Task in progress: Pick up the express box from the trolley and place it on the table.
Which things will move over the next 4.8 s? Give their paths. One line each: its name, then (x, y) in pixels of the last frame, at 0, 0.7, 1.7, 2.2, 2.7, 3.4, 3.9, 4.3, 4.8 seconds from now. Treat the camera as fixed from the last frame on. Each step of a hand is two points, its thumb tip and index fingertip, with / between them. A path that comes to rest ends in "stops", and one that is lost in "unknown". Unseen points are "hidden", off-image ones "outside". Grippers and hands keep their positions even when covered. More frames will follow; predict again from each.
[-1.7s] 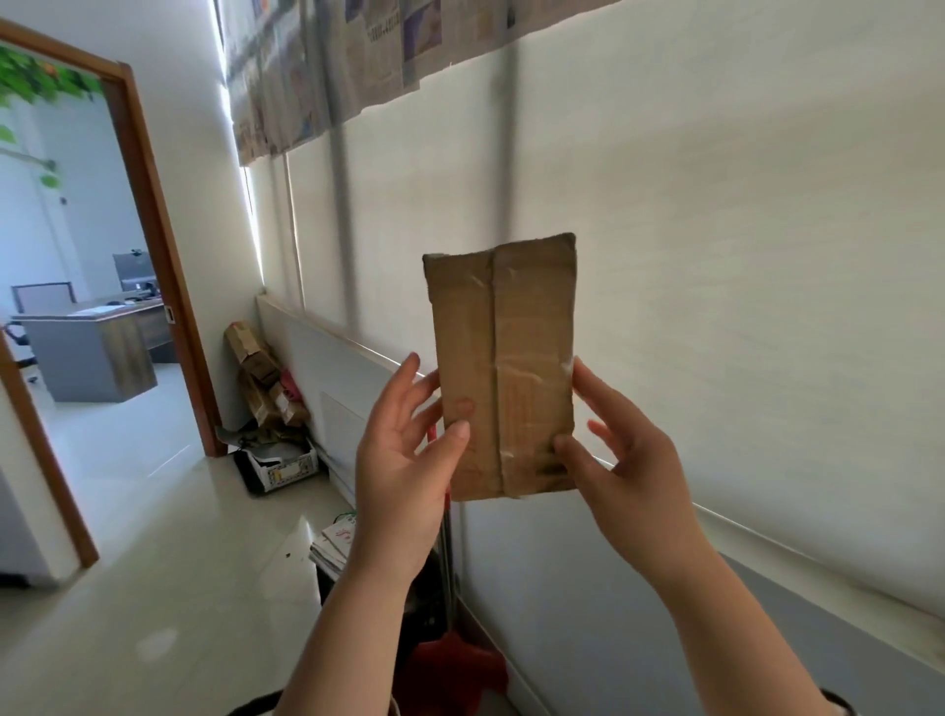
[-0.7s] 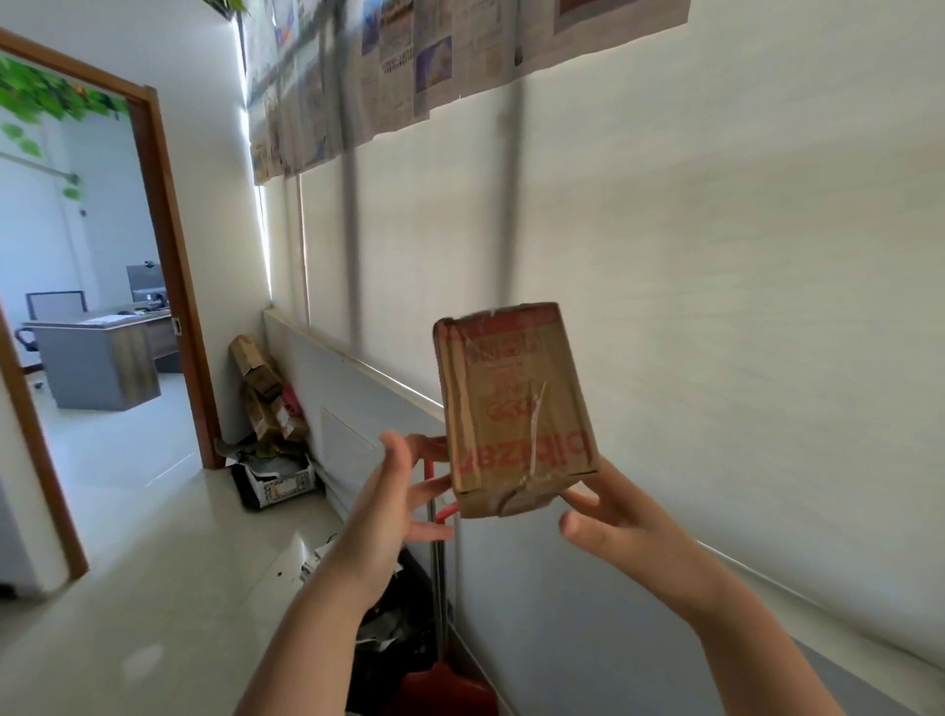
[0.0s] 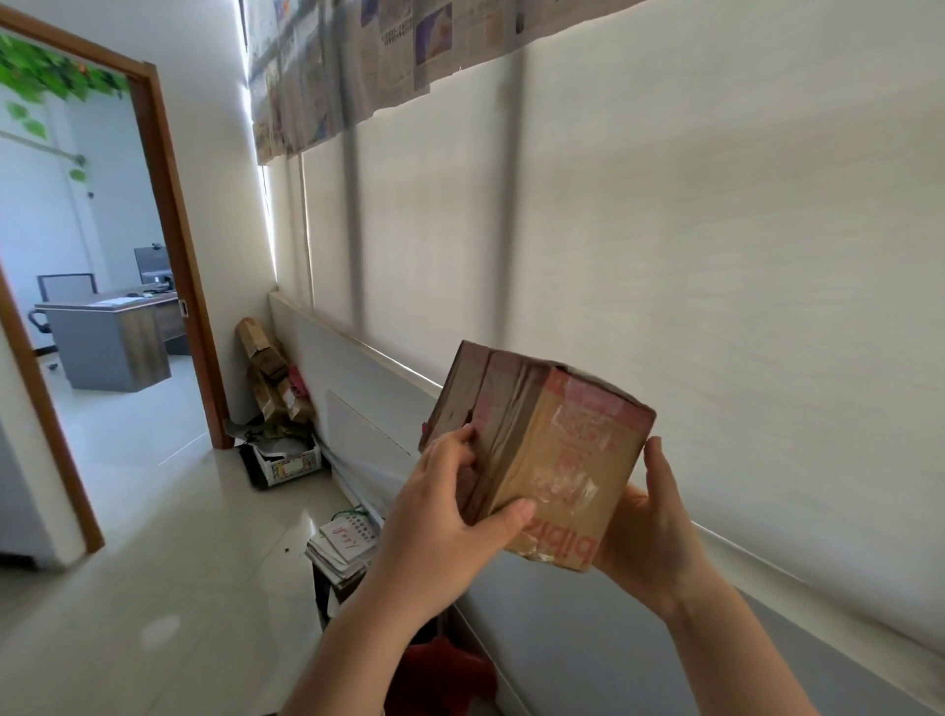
cardboard box with red print and white labels: (537, 455) (522, 449) (541, 493) (528, 517) (496, 565) (549, 543) (577, 572) (583, 713) outside
left hand: (536, 506)/(496, 434) (489, 526)/(480, 466) (486, 588)/(486, 540) (483, 545)/(486, 516) (470, 558)/(433, 469) (509, 604)/(477, 558) (510, 617)/(509, 573) (477, 680)/(512, 663) outside
right hand: (648, 428)/(539, 433) (569, 499)/(562, 481) (569, 538)/(555, 520) (562, 562)/(528, 558) (548, 588)/(557, 542) (593, 605)/(620, 525) (670, 594)/(661, 553) outside/(780, 570) unknown

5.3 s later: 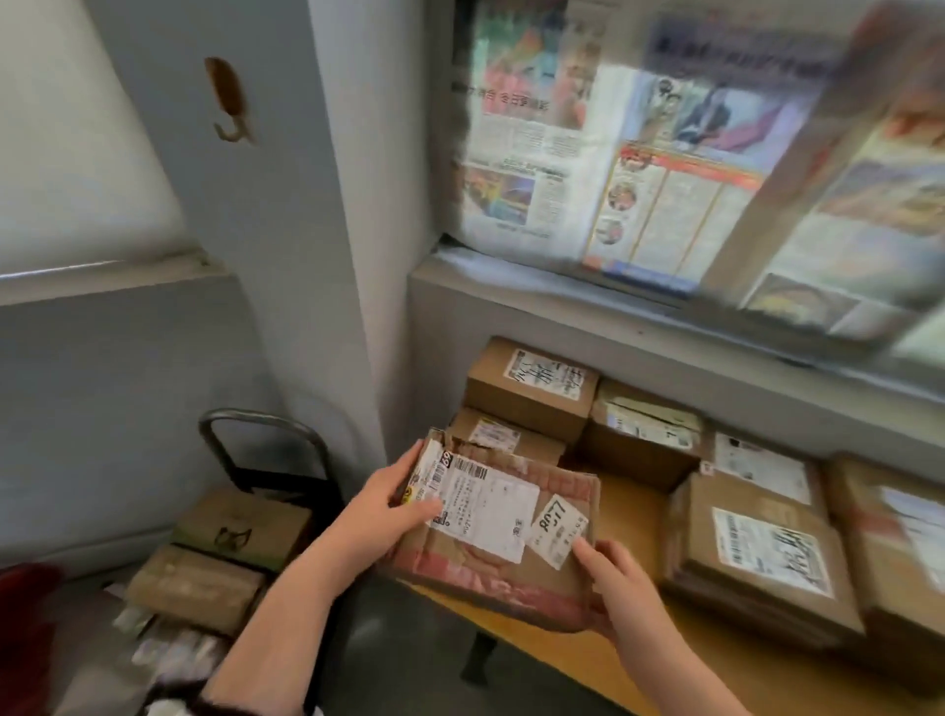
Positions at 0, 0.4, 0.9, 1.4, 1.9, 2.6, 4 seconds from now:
cardboard box with red print and white labels: (495, 527) (588, 595) (573, 591) (583, 580) (635, 482) (645, 475) (630, 485)
left hand: (447, 497)/(429, 436) (545, 560)/(527, 531) (535, 585)/(513, 620) (536, 554)/(513, 523) (577, 471)/(558, 456) (586, 458)/(571, 444) (577, 473)/(562, 462)
right hand: (569, 537)/(569, 545) (638, 625)/(641, 631) (629, 586)/(633, 563) (638, 630)/(651, 618) (663, 530)/(712, 489) (670, 521)/(718, 475) (643, 522)/(694, 476)

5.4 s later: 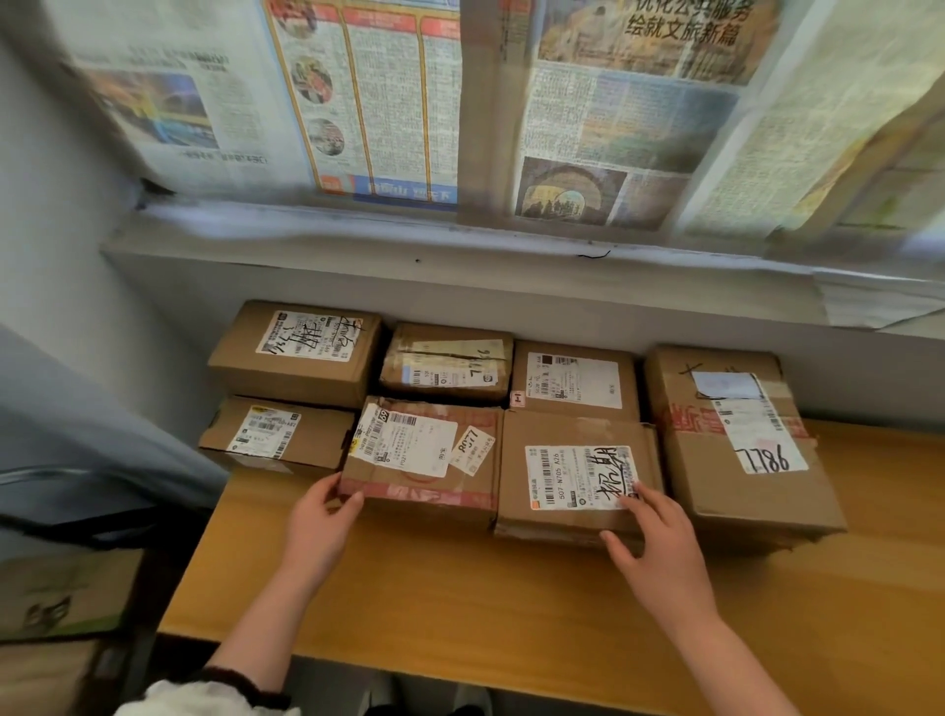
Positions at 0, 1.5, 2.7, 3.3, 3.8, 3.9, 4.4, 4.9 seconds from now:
cardboard box with red print and white labels: (422, 459) (405, 436) (366, 484) hidden hidden hidden hidden hidden
long brown cardboard box: (47, 679) (47, 679) (47, 679) (47, 679) (16, 683) (50, 672) (87, 675) outside
left hand: (359, 496)/(346, 473) (198, 382)/(185, 388) (37, 679)/outside outside outside outside outside outside
right hand: (603, 532)/(617, 492) (410, 489)/(412, 435) (195, 595)/(170, 512) outside outside/(21, 667) (18, 672)/(63, 662) (51, 676)/(86, 674) outside

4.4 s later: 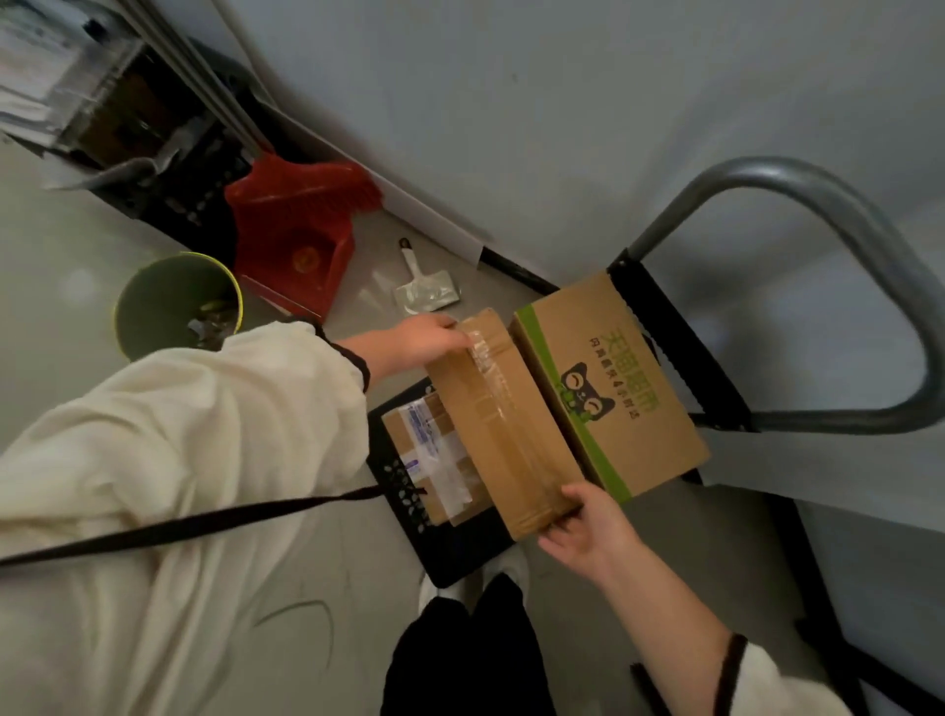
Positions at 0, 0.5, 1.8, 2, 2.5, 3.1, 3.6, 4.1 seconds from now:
long brown cardboard box: (503, 422) (462, 311) hidden hidden hidden hidden hidden hidden
left hand: (481, 335)/(463, 323) outside unknown
right hand: (554, 490)/(552, 500) (698, 473)/(660, 455) unknown

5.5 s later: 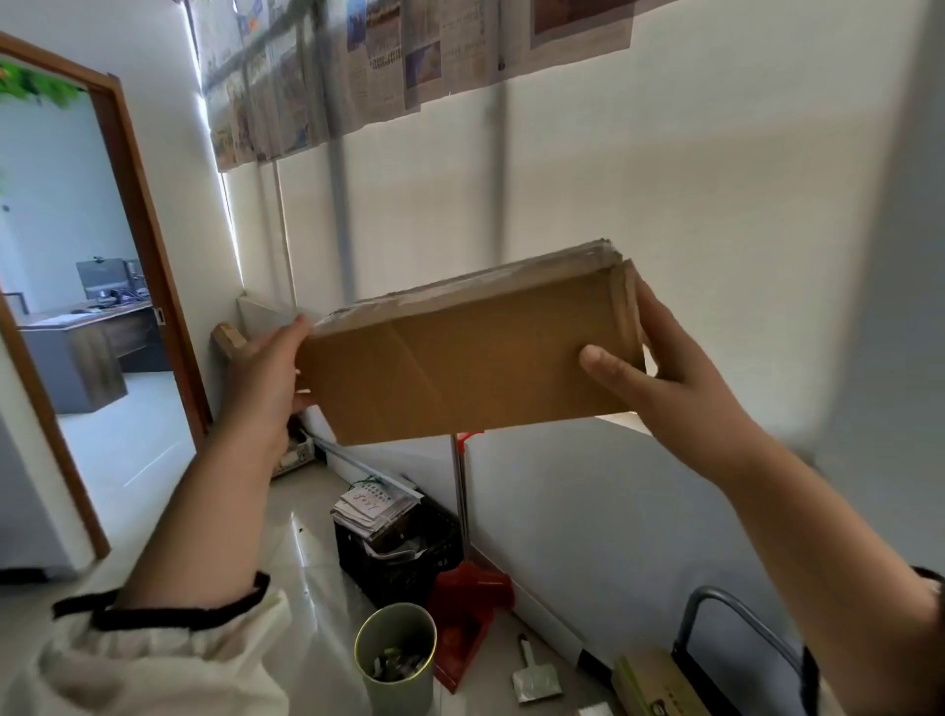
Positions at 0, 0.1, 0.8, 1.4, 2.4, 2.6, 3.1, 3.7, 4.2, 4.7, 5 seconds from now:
long brown cardboard box: (472, 350) (482, 359) (507, 347) (515, 438) outside hidden hidden hidden hidden hidden hidden
left hand: (307, 306)/(319, 316) (320, 311)/(328, 322) (380, 384)/(348, 307) (382, 386)/(392, 416) (707, 622)/(674, 513) outside unknown
right hand: (582, 344)/(607, 258) (593, 340)/(599, 300) (663, 365)/(657, 331) (665, 392)/(644, 393) outside unknown

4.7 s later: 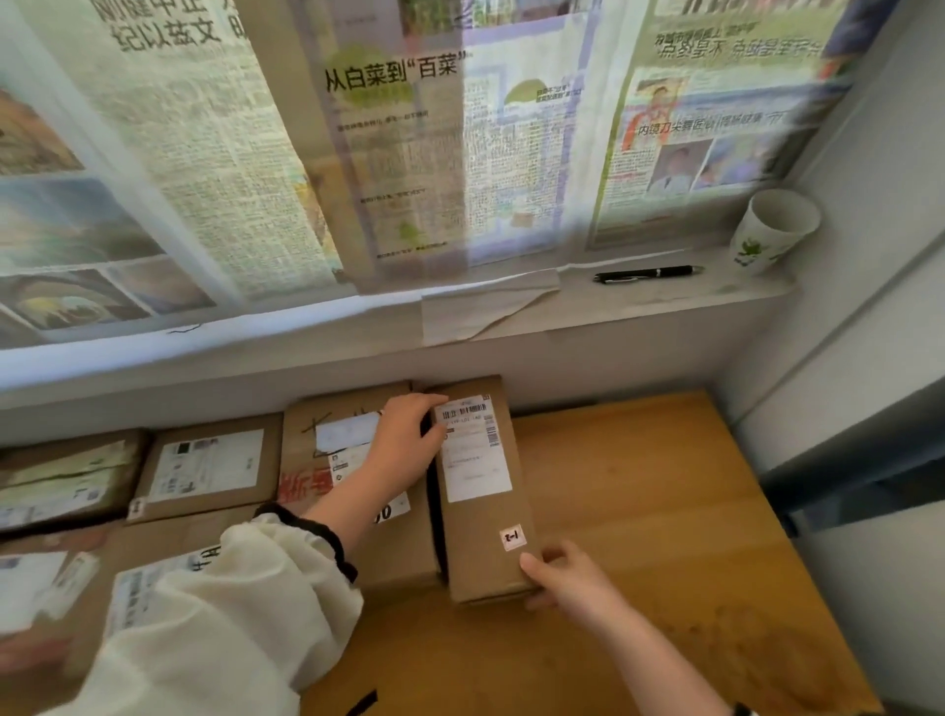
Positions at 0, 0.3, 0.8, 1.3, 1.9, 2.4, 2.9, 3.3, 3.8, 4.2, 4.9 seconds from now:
long brown cardboard box: (483, 489) (480, 488) (476, 491) (473, 490) (457, 543) (457, 543) hidden hidden hidden hidden hidden
left hand: (444, 417)/(446, 392) (416, 445)/(408, 411) (422, 460)/(395, 417) (422, 460)/(395, 417) (225, 404)/(201, 326) outside unknown
right hand: (520, 559)/(534, 557) (518, 544)/(536, 524) (504, 503)/(512, 451) (502, 500)/(511, 450) (353, 424)/(373, 323) outside unknown

